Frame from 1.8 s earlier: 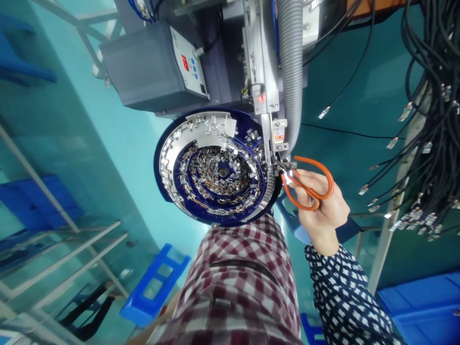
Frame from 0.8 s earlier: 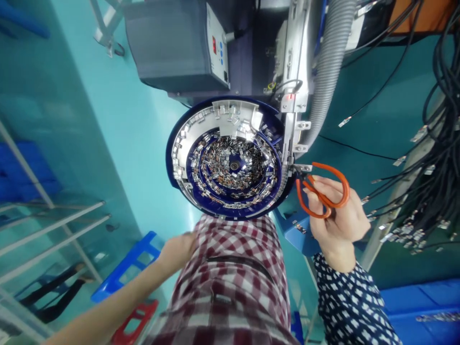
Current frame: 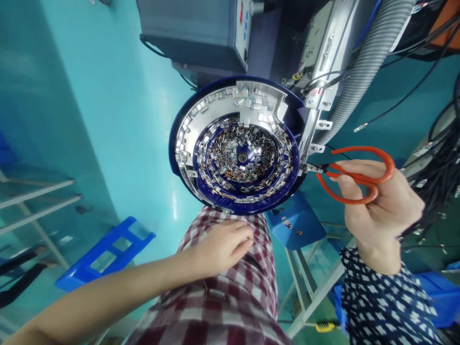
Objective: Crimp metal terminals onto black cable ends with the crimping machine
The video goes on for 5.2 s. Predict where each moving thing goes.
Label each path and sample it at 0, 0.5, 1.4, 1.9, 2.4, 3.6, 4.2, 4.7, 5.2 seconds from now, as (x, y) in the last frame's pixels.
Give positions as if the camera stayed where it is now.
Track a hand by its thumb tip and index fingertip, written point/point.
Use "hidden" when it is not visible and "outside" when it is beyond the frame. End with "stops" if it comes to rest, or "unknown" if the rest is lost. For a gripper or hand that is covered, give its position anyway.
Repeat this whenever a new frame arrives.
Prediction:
orange-handled scissors: (349, 174) (319, 186) (317, 201) (331, 196) (323, 174) (328, 188) (329, 185) (327, 187) (334, 195)
left hand: (251, 239)/(248, 246) (294, 238)/(299, 212) (297, 234)/(304, 221) (295, 231)/(300, 220) (292, 234)/(297, 226) (291, 233)/(292, 238) stops
right hand: (338, 179)/(341, 168) (310, 194)/(312, 182) (307, 206)/(310, 195) (323, 200)/(329, 194) (314, 182)/(319, 170) (316, 193)/(324, 185) (319, 189)/(326, 182) (321, 190)/(325, 185) (323, 198)/(334, 193)

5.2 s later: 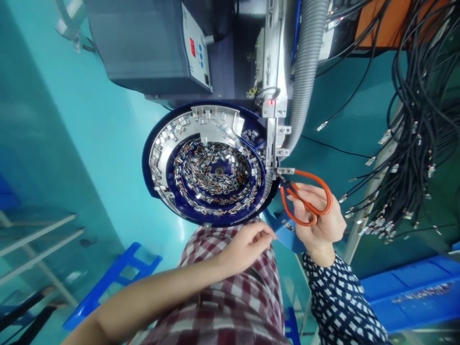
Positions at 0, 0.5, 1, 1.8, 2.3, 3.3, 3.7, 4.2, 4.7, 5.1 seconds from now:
orange-handled scissors: (300, 194) (289, 192) (294, 190) (293, 182) (305, 170) (301, 135) (299, 125) (304, 123) (299, 133) (299, 132)
right hand: (293, 198)/(297, 192) (285, 200)/(287, 193) (286, 195)/(288, 188) (287, 187)/(288, 181) (297, 175)/(300, 167) (293, 142)/(295, 130) (292, 134)/(295, 119) (297, 133)/(300, 117) (293, 141)/(295, 128) (293, 140)/(296, 128)

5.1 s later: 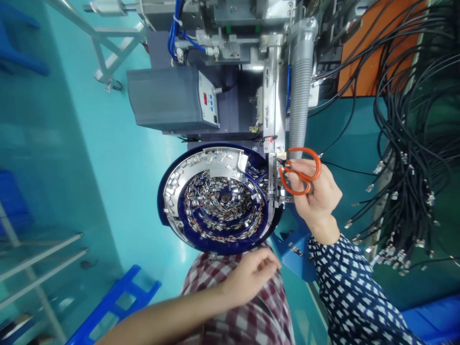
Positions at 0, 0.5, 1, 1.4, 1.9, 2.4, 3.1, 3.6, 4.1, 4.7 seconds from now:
orange-handled scissors: (295, 170) (296, 172) (297, 170) (303, 170) (307, 172) (311, 176) (314, 177) (298, 164) (305, 160) (300, 186)
left hand: (277, 266)/(281, 270) (277, 266)/(281, 271) (277, 266)/(282, 271) (277, 266)/(282, 271) (263, 275)/(263, 269) (253, 260)/(257, 248) (252, 256)/(248, 255) (252, 257)/(247, 254) (252, 257)/(246, 255) (253, 256)/(248, 251)
right hand: (291, 176)/(292, 167) (291, 176)/(292, 167) (292, 176)/(293, 167) (296, 175)/(297, 166) (301, 177)/(304, 167) (305, 180)/(311, 170) (311, 182)/(315, 172) (294, 170)/(294, 160) (298, 166)/(300, 156) (296, 189)/(295, 182)

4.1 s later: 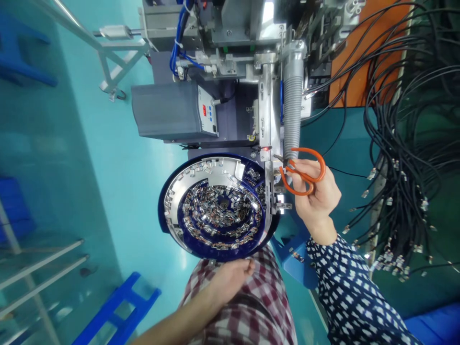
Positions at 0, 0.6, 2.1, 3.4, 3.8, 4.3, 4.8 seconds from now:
orange-handled scissors: (298, 170) (294, 194) (304, 184) (291, 154) (291, 156) (290, 137) (291, 128)
right hand: (292, 175)/(292, 166) (290, 197)/(289, 190) (301, 190)/(304, 182) (290, 160)/(288, 150) (289, 162)/(285, 151) (288, 144)/(285, 133) (288, 132)/(286, 121)

